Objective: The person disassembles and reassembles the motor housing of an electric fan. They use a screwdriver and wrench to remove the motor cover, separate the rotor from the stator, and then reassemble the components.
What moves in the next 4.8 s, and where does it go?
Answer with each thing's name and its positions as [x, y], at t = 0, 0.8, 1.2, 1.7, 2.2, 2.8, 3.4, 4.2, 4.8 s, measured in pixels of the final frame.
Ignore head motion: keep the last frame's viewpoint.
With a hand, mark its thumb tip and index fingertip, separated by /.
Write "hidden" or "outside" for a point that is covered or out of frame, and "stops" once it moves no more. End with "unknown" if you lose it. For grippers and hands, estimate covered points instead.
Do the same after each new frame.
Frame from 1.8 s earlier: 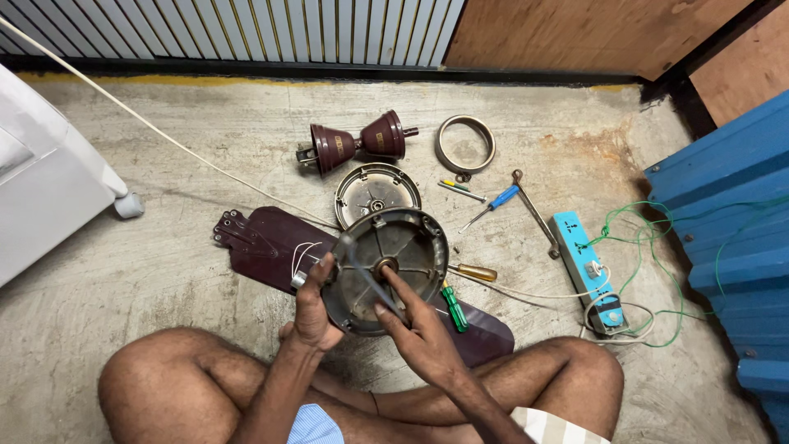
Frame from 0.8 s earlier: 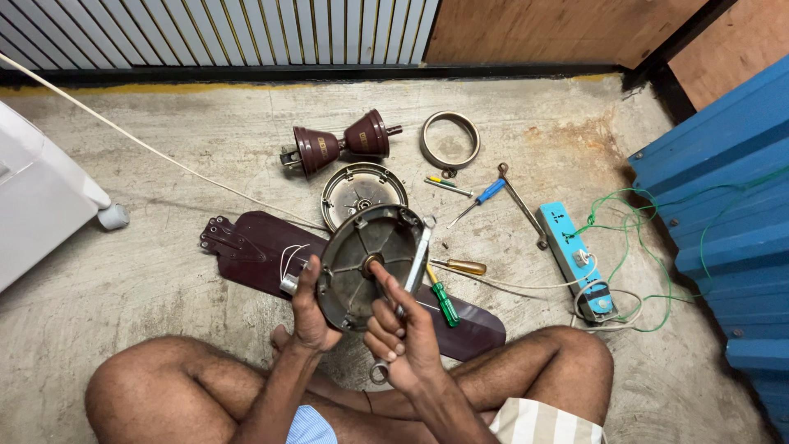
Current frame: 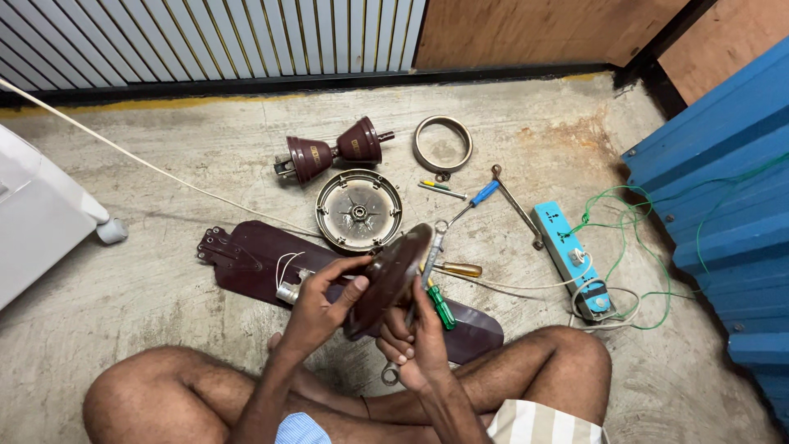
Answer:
maroon fan motor cover: [387, 280] [374, 288] [370, 287] [347, 272] [349, 277] [346, 275] [349, 274] [355, 262] [367, 273]
silver ring wrench: [418, 296] [409, 293] [406, 295] [427, 281] [433, 279] [438, 284] [441, 284] [428, 278] [448, 290]
left hand: [367, 283]/[370, 260] [341, 285]/[346, 244] [357, 290]/[362, 263] [304, 280]/[329, 282] [300, 301]/[315, 294] [306, 300]/[320, 292] [310, 297]/[325, 290] [347, 273]/[336, 263] [347, 279]/[324, 242]
right hand: [422, 278]/[413, 326] [417, 282]/[373, 299] [413, 284]/[363, 296] [433, 284]/[389, 271] [426, 287]/[410, 301] [421, 287]/[411, 287] [423, 289]/[414, 284] [387, 294]/[410, 309] [425, 290]/[438, 304]

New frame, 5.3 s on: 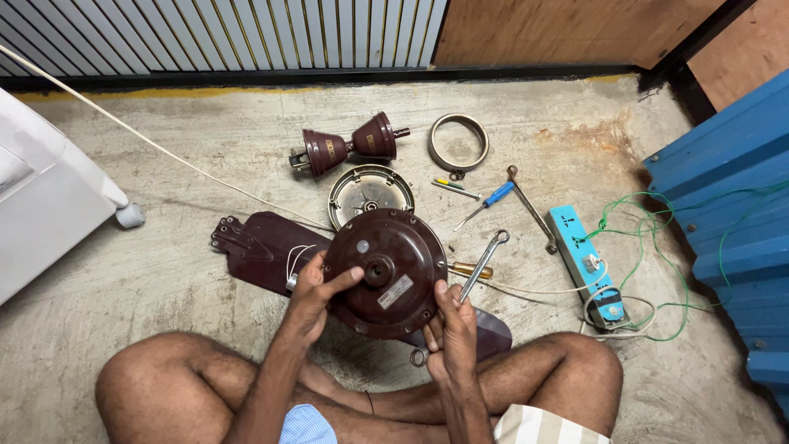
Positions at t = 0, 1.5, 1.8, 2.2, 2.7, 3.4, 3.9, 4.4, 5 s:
maroon fan motor cover: [383, 271] [361, 252] [366, 258] [365, 259] [364, 264] [362, 264] [366, 264] [366, 259] [365, 250]
silver ring wrench: [465, 291] [494, 262] stops
amber-handled screwdriver: [462, 269] [412, 263] [392, 269] [391, 269] [394, 282] [391, 280] [394, 280] [390, 280] [382, 269]
left hand: [358, 274]/[348, 251] [332, 259]/[343, 247] [338, 263]/[345, 248] [343, 265]/[346, 250] [359, 279]/[351, 253] [358, 275]/[348, 251] [360, 274]/[350, 252] [360, 272]/[353, 254] [364, 275]/[357, 265]
right hand: [444, 286]/[449, 303] [427, 274]/[420, 261] [400, 276]/[402, 261] [396, 278]/[397, 264] [391, 287]/[390, 273] [388, 285]/[393, 277] [392, 285]/[391, 284] [394, 286]/[386, 286] [385, 279]/[371, 293]

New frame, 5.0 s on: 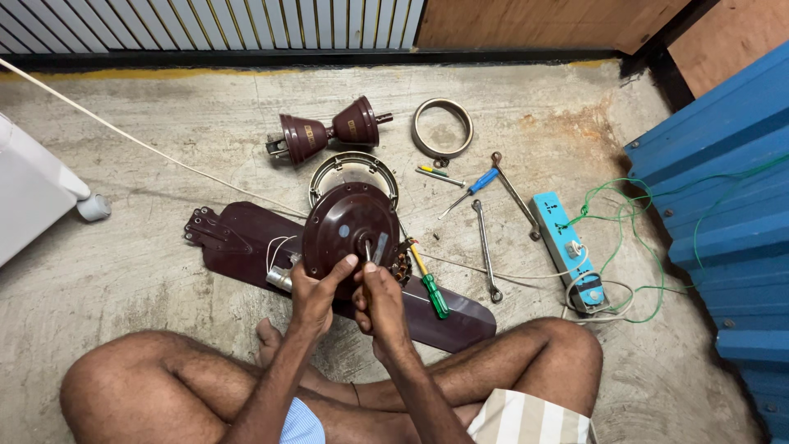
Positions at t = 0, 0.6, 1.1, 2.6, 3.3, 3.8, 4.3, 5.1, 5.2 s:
maroon fan motor cover: [351, 238] [351, 244] [344, 233] [349, 247] [345, 233] [347, 230] [353, 236] [417, 259] [412, 259]
amber-handled screwdriver: [369, 258] [372, 256] [364, 248] [372, 254] [363, 235] [368, 235] [394, 237] hidden hidden
left hand: [350, 264]/[343, 254] [341, 260]/[334, 239] [343, 261]/[335, 239] [300, 239]/[325, 233] [333, 236]/[306, 238] [339, 243]/[335, 235] [332, 233]/[342, 229] [433, 338]/[407, 233] [427, 325]/[400, 227]
right hand: [372, 267]/[358, 282] [377, 264]/[376, 276] [367, 253]/[362, 272] [374, 261]/[379, 272] [365, 239]/[370, 255] [371, 239]/[381, 261] [399, 242]/[396, 262] [451, 274]/[431, 259] [452, 279]/[432, 266]

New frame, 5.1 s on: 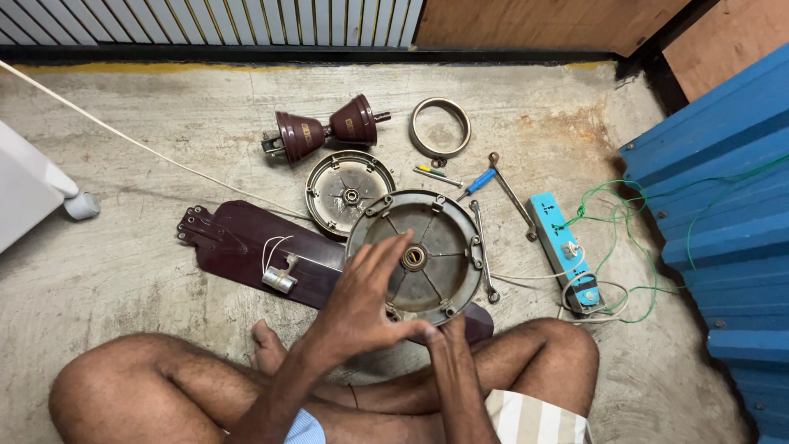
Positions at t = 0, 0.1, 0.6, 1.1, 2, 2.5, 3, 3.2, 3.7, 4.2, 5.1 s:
maroon fan motor cover: [414, 258] [410, 258] [409, 262] [397, 259] [374, 251] [379, 260] [378, 260] [377, 260] [367, 255] [359, 252] [357, 235]
amber-handled screwdriver: hidden hidden hidden [447, 253] [430, 248] [425, 241] [423, 242] [422, 247] [408, 247] [388, 244] [382, 241]
left hand: [433, 339]/[407, 232] [427, 325]/[399, 226] [407, 297]/[389, 219] [398, 278]/[392, 238] [352, 270]/[362, 271] [350, 271]/[368, 273] [350, 269]/[363, 273] [348, 269]/[362, 272] [323, 247]/[352, 247] [284, 240]/[330, 234] [358, 246]/[346, 225]
right hand: [449, 273]/[428, 258] [449, 278]/[429, 265] [443, 279]/[423, 268] [432, 258]/[419, 249] [427, 259]/[440, 231] [431, 237]/[452, 218] [434, 235]/[449, 225] [434, 240]/[448, 232] [419, 242]/[428, 237] [396, 239]/[402, 232] [389, 246]/[392, 237]

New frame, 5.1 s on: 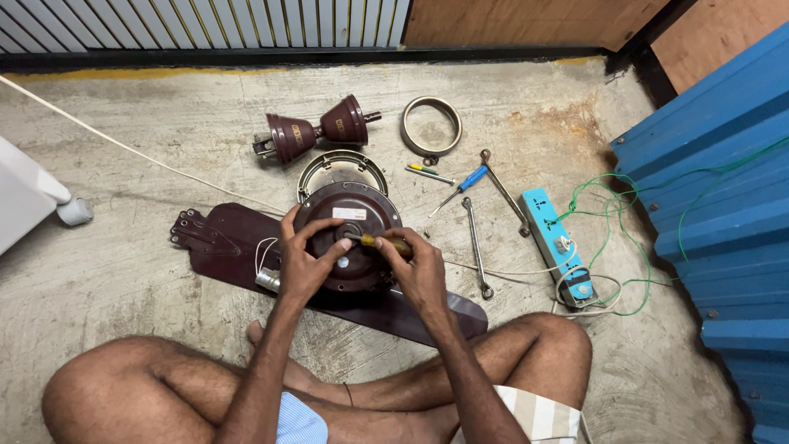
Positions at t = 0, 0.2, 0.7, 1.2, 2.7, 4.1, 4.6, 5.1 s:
maroon fan motor cover: [349, 237] [350, 237] [347, 238] [345, 238] [355, 255] stops
amber-handled screwdriver: [374, 242] [380, 240] [375, 234] [360, 230] [357, 227] [326, 231] [336, 236] [340, 237]
left hand: [350, 248]/[338, 227] [350, 248]/[339, 227] [348, 246]/[338, 227] [360, 245]/[337, 225] [355, 259]/[349, 235] [335, 240]/[337, 230] stops
right hand: [381, 247]/[384, 237] [392, 241]/[395, 237] [380, 240]/[386, 225] [365, 239]/[363, 219] [345, 235]/[351, 209] [427, 267]/[433, 262] [459, 267]/[471, 253] [474, 263]/[488, 249]

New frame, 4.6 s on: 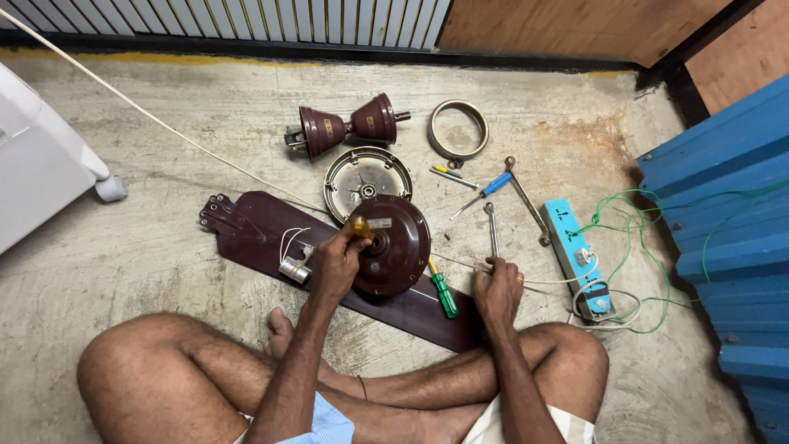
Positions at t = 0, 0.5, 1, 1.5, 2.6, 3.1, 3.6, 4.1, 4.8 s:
silver ring wrench: [494, 247] [500, 251] [500, 251] [501, 251] [394, 240] [384, 243] [384, 243] [389, 233] [437, 219]
left hand: [369, 241]/[367, 222] [364, 239]/[372, 224] [356, 241]/[367, 220] [356, 242]/[372, 225] [355, 242]/[369, 232] [356, 238]/[369, 230] [351, 242]/[366, 233] [357, 232]/[363, 224] [368, 232]/[357, 231]
right hand: [479, 270]/[491, 257] [492, 267]/[508, 255] [498, 269]/[504, 261] [497, 266]/[505, 260] [426, 262]/[400, 230] [418, 267]/[391, 236] [417, 264]/[387, 233] [409, 253]/[397, 230] [442, 235]/[443, 218]

